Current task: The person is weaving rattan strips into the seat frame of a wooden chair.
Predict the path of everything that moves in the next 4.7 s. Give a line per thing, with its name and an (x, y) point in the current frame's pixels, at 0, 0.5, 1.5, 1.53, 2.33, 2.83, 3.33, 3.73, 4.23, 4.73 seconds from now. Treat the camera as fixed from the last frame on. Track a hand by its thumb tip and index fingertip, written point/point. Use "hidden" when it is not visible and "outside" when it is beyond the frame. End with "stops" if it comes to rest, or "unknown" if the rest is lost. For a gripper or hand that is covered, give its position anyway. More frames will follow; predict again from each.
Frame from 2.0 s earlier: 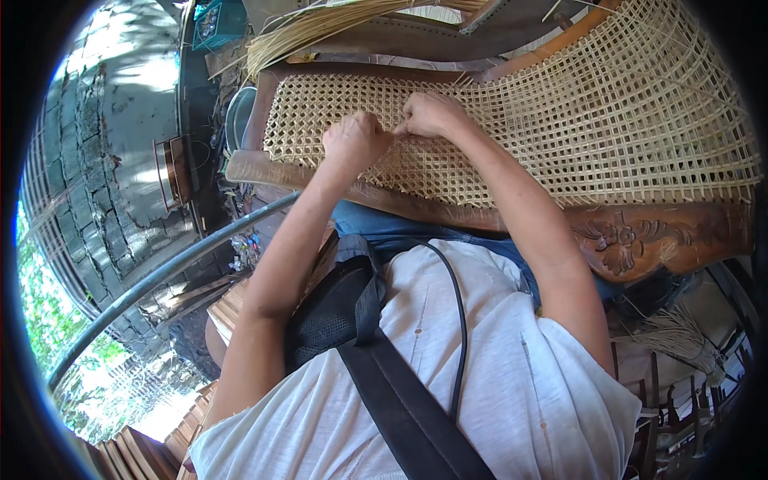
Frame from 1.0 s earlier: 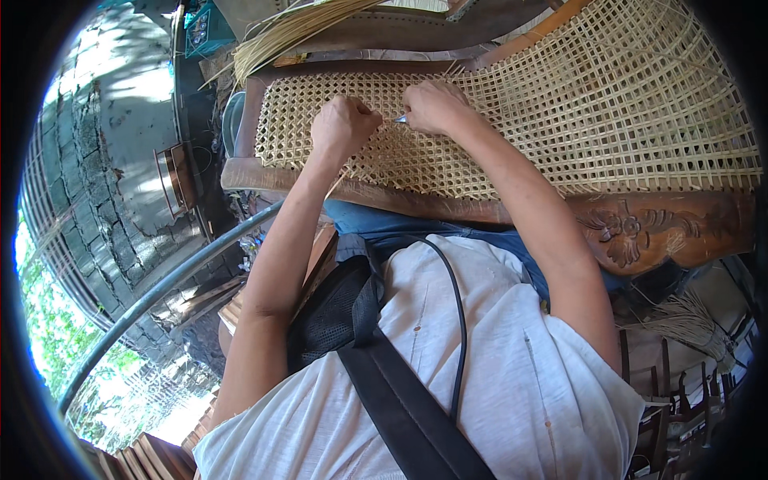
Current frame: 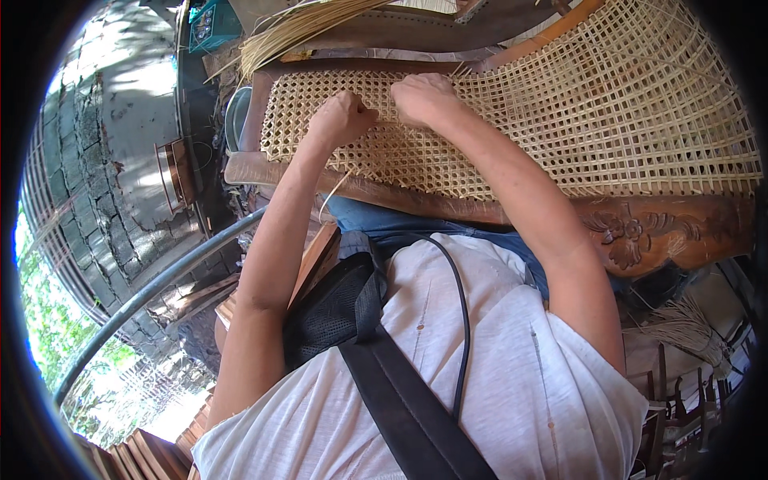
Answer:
small metal knife: (406, 117) (405, 117) (420, 108) (418, 111) hidden hidden (421, 105) hidden hidden hidden
thin rattan strip: (379, 118) (390, 117) (404, 108) (403, 110) (403, 107) (441, 73) (405, 104) (403, 104) (420, 101) (430, 68)
left hand: (371, 115)/(361, 117) (387, 116)/(374, 117) (400, 102)/(390, 105) (396, 108)/(385, 110) (404, 110)/(388, 110) (410, 96)/(407, 92) (398, 100)/(382, 105) (397, 103)/(382, 107) (420, 108)/(403, 110) (422, 70)/(414, 76)
right hand: (416, 105)/(411, 107) (418, 106)/(417, 102) (434, 99)/(434, 97) (432, 103)/(430, 101) (420, 104)/(425, 97) (461, 57)/(477, 53) (439, 96)/(436, 94) (421, 92)/(415, 91) (432, 92)/(432, 83) (437, 64)/(453, 62)

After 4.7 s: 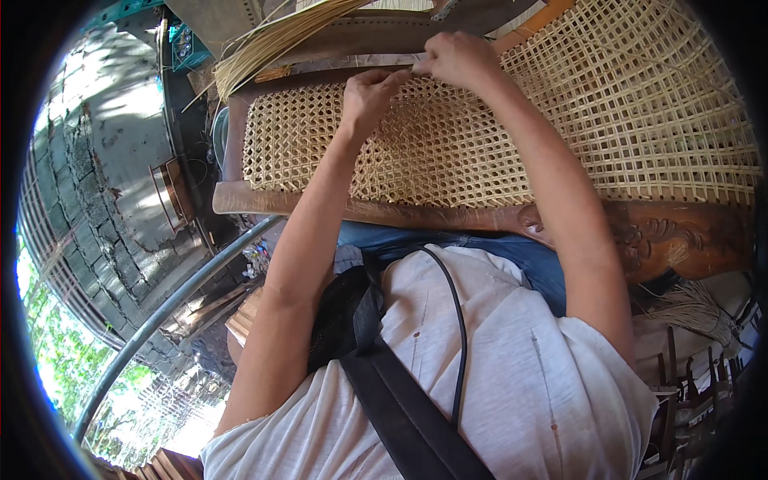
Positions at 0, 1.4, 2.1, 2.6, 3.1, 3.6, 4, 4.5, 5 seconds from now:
thin rattan strip: (413, 71) (431, 66) (406, 91) (425, 72) (414, 85) (420, 88) (426, 72) (424, 86) (429, 84)
left hand: (404, 74)/(398, 80) (422, 72)/(418, 74) (407, 94)/(394, 92) (416, 86)/(404, 84) (407, 84)/(405, 96) (417, 89)/(410, 90) (421, 81)/(413, 80) (416, 80)/(417, 90) (419, 79)/(420, 88)
right hand: (419, 66)/(437, 61) (447, 58)/(455, 56) (422, 83)/(418, 78) (441, 58)/(453, 48) (433, 75)/(430, 71) (432, 77)/(433, 68) (440, 62)/(453, 53) (446, 78)/(444, 70) (449, 82)/(449, 72)

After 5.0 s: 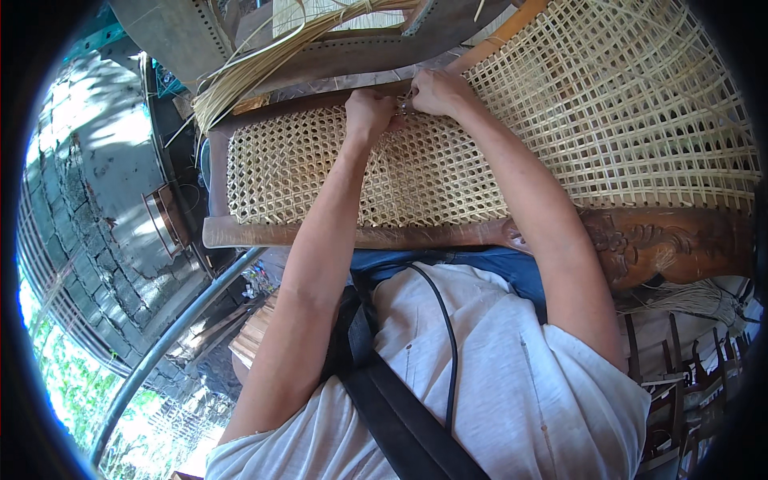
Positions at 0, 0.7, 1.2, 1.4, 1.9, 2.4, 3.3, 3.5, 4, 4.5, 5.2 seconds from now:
small metal knife: (406, 106) hidden hidden hidden (465, 124) (369, 230) (304, 207) (304, 206) (288, 209) (258, 213) (266, 215)
yellow-handled pliers: hidden hidden hidden hidden hidden (527, 303) (378, 240) (370, 241) hidden hidden hidden
thin rattan strip: (401, 102) (391, 80) (406, 95) (406, 84) hidden hidden hidden hidden hidden hidden hidden
thin rattan strip: hidden hidden hidden hidden hidden hidden hidden hidden hidden (344, 218) (330, 206)
left hand: (390, 98)/(392, 106) (392, 96)/(389, 99) (401, 102)/(393, 102) (396, 86)/(390, 79) (457, 91)/(454, 86) (371, 248)/(367, 246) (316, 219)/(308, 228) (316, 219)/(308, 227) (301, 224)/(297, 223) (267, 215)/(273, 223) (274, 217)/(278, 228)
right hand: (421, 98)/(421, 87) (403, 90)/(401, 87) (413, 89)/(426, 81) (416, 81)/(430, 74) (465, 93)/(462, 92) (531, 321)/(533, 291) (350, 235)/(353, 231) (342, 235)/(343, 231) (477, 294)/(481, 263) (353, 221)/(348, 213) (330, 204)/(338, 199)

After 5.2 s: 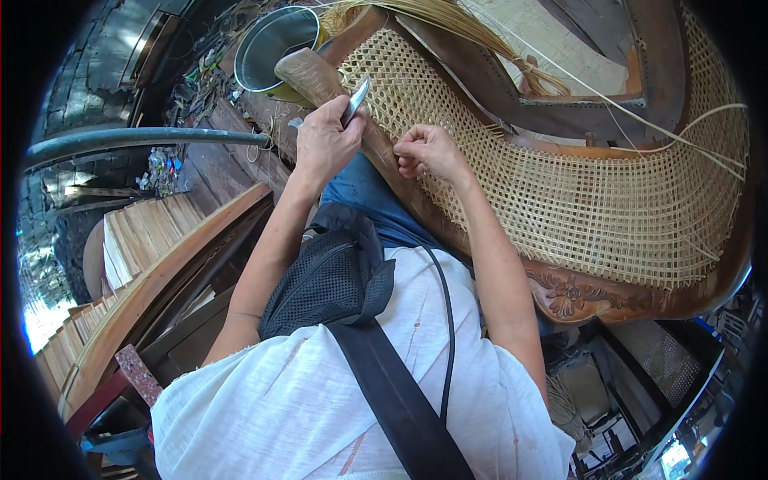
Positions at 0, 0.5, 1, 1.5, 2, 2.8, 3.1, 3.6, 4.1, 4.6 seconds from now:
small metal knife: (355, 102) (366, 101) (437, 183) hidden hidden hidden hidden hidden (409, 141) hidden
thin rattan strip: (391, 146) (395, 143) (420, 176) (389, 137) (391, 139) (391, 142) (392, 139) (472, 125) (394, 133) (404, 132)
left hand: (364, 110)/(347, 121) (370, 112)/(355, 118) (418, 194)/(409, 178) (377, 128)/(385, 118) (382, 133)/(376, 128) (384, 139)/(379, 136) (382, 138)/(375, 134) (458, 118)/(450, 119) (395, 121)/(384, 115) (399, 120)/(388, 114)
right hand: (395, 145)/(402, 147) (395, 145)/(406, 145) (452, 150)/(436, 155) (411, 144)/(416, 146) (405, 143)/(413, 143) (403, 142)/(412, 146) (404, 140)/(417, 150) (492, 127)/(495, 144) (424, 146)/(421, 144) (422, 141)/(422, 137)

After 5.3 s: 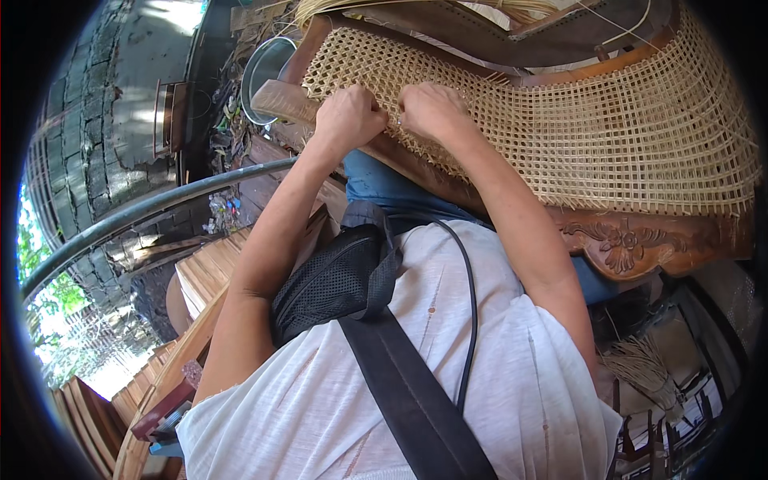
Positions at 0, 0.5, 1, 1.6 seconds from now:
thin rattan strip: (391, 118) (398, 124) (452, 85) (384, 103)
left hand: (379, 110)/(369, 111) (389, 123)/(381, 123) (439, 83)/(438, 86) (381, 101)/(375, 103)
right hand: (413, 110)/(410, 110) (407, 121)/(416, 120) (461, 90)/(482, 97) (398, 109)/(399, 108)

